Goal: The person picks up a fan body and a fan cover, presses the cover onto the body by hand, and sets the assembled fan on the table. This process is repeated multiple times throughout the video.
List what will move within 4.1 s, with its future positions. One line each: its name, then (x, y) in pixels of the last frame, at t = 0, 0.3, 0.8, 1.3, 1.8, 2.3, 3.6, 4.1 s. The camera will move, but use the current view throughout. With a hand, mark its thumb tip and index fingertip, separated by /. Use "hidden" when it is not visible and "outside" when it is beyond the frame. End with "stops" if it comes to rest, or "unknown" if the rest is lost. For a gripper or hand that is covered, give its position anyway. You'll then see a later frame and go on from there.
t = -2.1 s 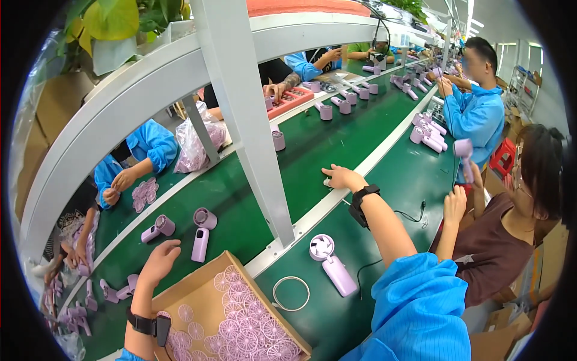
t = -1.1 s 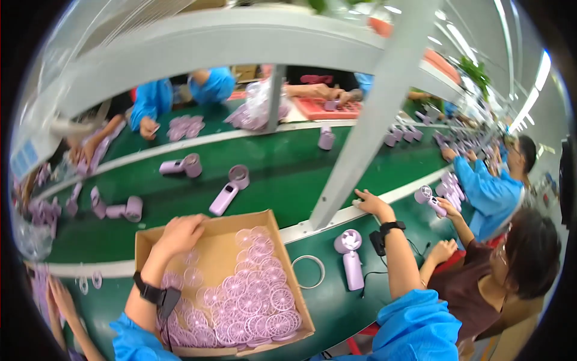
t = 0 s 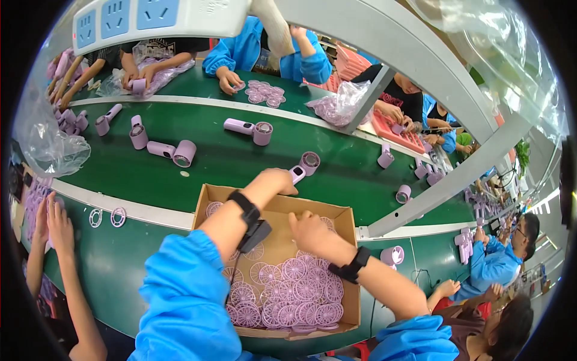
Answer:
lilac handheld fan body: (303, 169) (293, 158) (252, 177) (257, 179) (265, 178) (265, 184) (273, 203) (284, 202)
round lilac spoked fan cover: hidden hidden hidden (283, 213) (299, 186) (298, 182) (284, 183) (289, 185)
left hand: (292, 192)/(286, 184) (294, 175)/(285, 157) (268, 170)/(244, 144) (275, 176)/(245, 140) (288, 190)/(245, 136) (283, 192)/(239, 141) (284, 210)/(284, 160) (292, 200)/(292, 158)
right hand: (297, 239)/(297, 222) (279, 224)/(277, 215) (281, 230)/(276, 216) (288, 219)/(282, 214) (301, 191)/(304, 180) (296, 197)/(304, 176) (297, 196)/(297, 174) (297, 188)/(295, 167)

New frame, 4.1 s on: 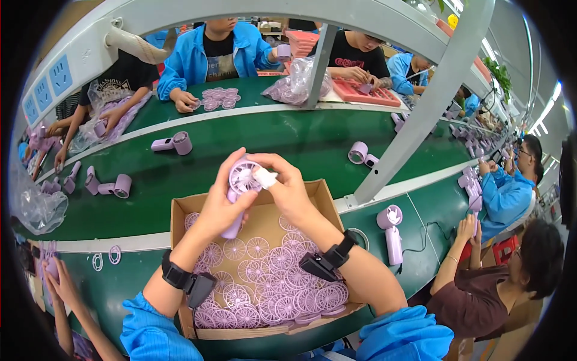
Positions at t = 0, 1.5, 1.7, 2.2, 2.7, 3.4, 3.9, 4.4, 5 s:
lilac handheld fan body: (240, 194) (171, 190) stops
lilac handheld fan body: (362, 155) (215, 179) (207, 182) (204, 173) (200, 179) (191, 180) (225, 186) stops
round lilac spoked fan cover: hidden hidden hidden (258, 169) (250, 175) (245, 178) (241, 166) stops
left hand: (252, 190)/(241, 150) (226, 167)/(215, 157) (222, 167)/(206, 154) (227, 170)/(190, 144) (238, 179)/(192, 142) (229, 173)/(192, 140) (244, 187)/(226, 145) (245, 188)/(227, 146) (246, 192)/(229, 147)
right hand: (253, 177)/(247, 158) (236, 252)/(225, 239) (230, 259)/(218, 252) (251, 172)/(248, 164) (250, 174)/(245, 166) (257, 170)/(239, 168) (247, 187)/(240, 165) (248, 186)/(242, 165) (249, 184)/(245, 167)

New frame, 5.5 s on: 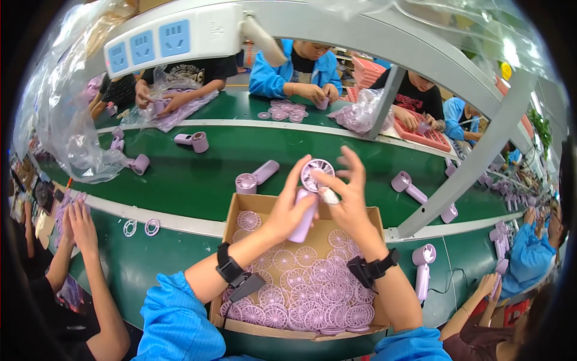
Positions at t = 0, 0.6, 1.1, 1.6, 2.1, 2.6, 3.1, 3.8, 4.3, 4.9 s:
lilac handheld fan body: (309, 197) (319, 197) (288, 167) (348, 187) stops
lilac handheld fan body: (408, 187) (408, 187) (400, 186) (381, 180) (277, 174) (286, 176) (305, 176) (295, 182) (306, 191) (306, 194)
round lilac spoked fan cover: (317, 175) (308, 193) (270, 152) hidden hidden hidden hidden hidden hidden hidden
round lilac spoked fan cover: hidden hidden hidden hidden hidden (270, 240) (313, 176) (318, 172) (306, 177) (306, 176)
left hand: (314, 200)/(308, 163) (311, 203)/(306, 169) (286, 174)/(278, 153) (304, 187)/(308, 175) (276, 163)/(270, 163) (272, 159)/(261, 152) (305, 183)/(273, 144) (303, 181)/(274, 147) (299, 192)/(291, 153) (302, 194)/(295, 158)
right hand: (320, 187)/(321, 170) (320, 186)/(315, 171) (396, 179)/(396, 179) (369, 182)/(374, 178) (260, 266)/(259, 254) (270, 234)/(261, 225) (317, 182)/(321, 172) (312, 188)/(319, 166) (307, 195)/(309, 172) (310, 192)/(306, 173)

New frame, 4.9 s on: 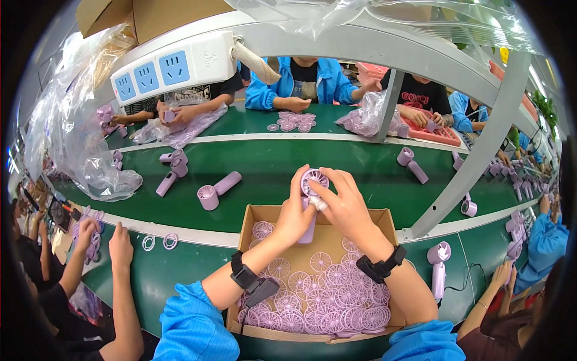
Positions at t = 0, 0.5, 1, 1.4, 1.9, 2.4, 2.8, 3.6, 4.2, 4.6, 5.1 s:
lilac handheld fan body: (311, 200) (323, 199) (291, 174) (242, 168) stops
lilac handheld fan body: (411, 163) (411, 163) (411, 163) (398, 164) (320, 151) (293, 186) (289, 184) (293, 180) (298, 186) (313, 195) (317, 200)
round lilac spoked fan cover: hidden hidden hidden hidden hidden hidden (309, 257) (324, 187) (332, 181) (323, 182) (325, 184)
left hand: (313, 201)/(304, 166) (315, 193)/(314, 168) (304, 190)/(300, 174) (323, 216)/(323, 204) (299, 180)/(296, 171) (301, 179)/(286, 165) (296, 177)/(274, 162) (314, 191)/(271, 154) (316, 191)/(280, 160) (324, 202)/(309, 164) (323, 208)/(312, 166)
right hand: (320, 199)/(314, 180) (326, 183)/(321, 168) (373, 151)/(368, 147) (402, 173)/(412, 168) (332, 188)/(332, 181) (290, 290)/(265, 272) (308, 249)/(290, 238) (327, 197)/(331, 180) (326, 200)/(330, 175) (327, 199)/(327, 179) (327, 202)/(325, 183)

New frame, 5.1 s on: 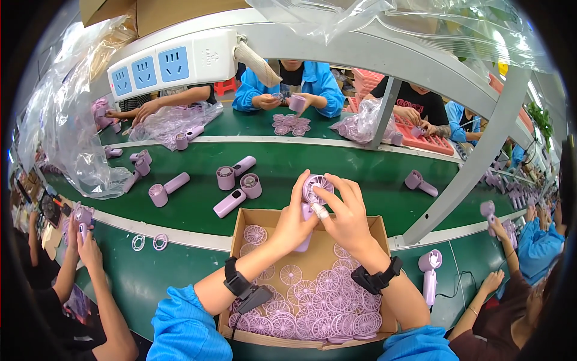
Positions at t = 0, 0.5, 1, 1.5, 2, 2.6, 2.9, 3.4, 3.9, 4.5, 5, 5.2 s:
lilac handheld fan body: (311, 206) (318, 207) (302, 197) (275, 172) (245, 180) stops
lilac handheld fan body: (419, 183) (419, 183) (419, 183) (434, 187) (389, 180) (278, 177) (283, 181) (283, 182) (293, 184) (289, 186) stops
round lilac spoked fan cover: (318, 190) (320, 187) (293, 178) hidden hidden hidden hidden hidden hidden hidden hidden hidden
round lilac spoked fan cover: hidden hidden hidden hidden hidden hidden hidden (280, 319) (319, 189) (316, 194) (317, 190) (318, 186)
left hand: (315, 213)/(306, 171) (318, 204)/(309, 172) (305, 192)/(292, 172) (308, 191)/(300, 173) (306, 191)/(301, 175) (296, 179)/(281, 169) (297, 182)/(276, 170) (296, 182)/(273, 169) (306, 189)/(271, 154) (306, 192)/(269, 154) (307, 192)/(270, 157) (306, 190)/(272, 157)
right hand: (320, 207)/(319, 189) (321, 199)/(318, 182) (329, 186)/(324, 175) (409, 181)/(413, 174) (389, 177)/(390, 170) (288, 285)/(276, 270) (285, 302)/(265, 288) (287, 316)/(277, 314) (328, 185)/(322, 177) (320, 193)/(314, 184) (317, 201)/(319, 181) (317, 199)/(320, 176)

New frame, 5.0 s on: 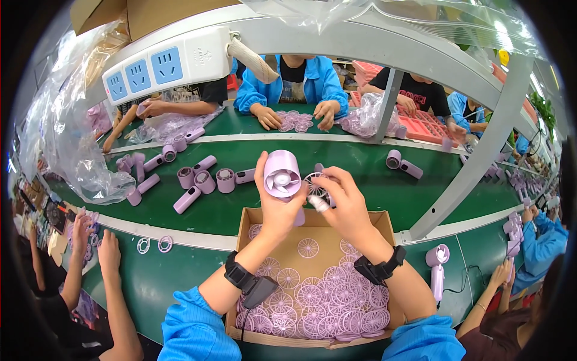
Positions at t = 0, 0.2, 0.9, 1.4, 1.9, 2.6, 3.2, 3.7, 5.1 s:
lilac handheld fan body: (285, 185) (288, 186) (306, 194) (307, 198) (296, 197) (268, 164) stops
lilac handheld fan body: (403, 164) (403, 164) (403, 164) (403, 164) (403, 164) (403, 164) (403, 164) (403, 164) (356, 144)
cardboard box of fan covers: (314, 279) (314, 279) (314, 279) (314, 279) (314, 279) (314, 279) (323, 290) (318, 294) (318, 288)
left hand: (307, 189)/(268, 155) (307, 187)/(271, 155) (312, 200)/(293, 160) (318, 199)/(304, 163) (312, 188)/(312, 168) (249, 211)/(259, 201) (206, 253)/(208, 288) (208, 275)/(208, 305) (328, 231)/(315, 226)
right hand: (318, 198)/(319, 178) (318, 196)/(319, 173) (318, 202)/(314, 180) (318, 190)/(316, 167) (323, 178)/(314, 162) (378, 265)/(375, 256) (432, 294)/(435, 308) (412, 321)/(417, 325) (353, 152)/(354, 155)

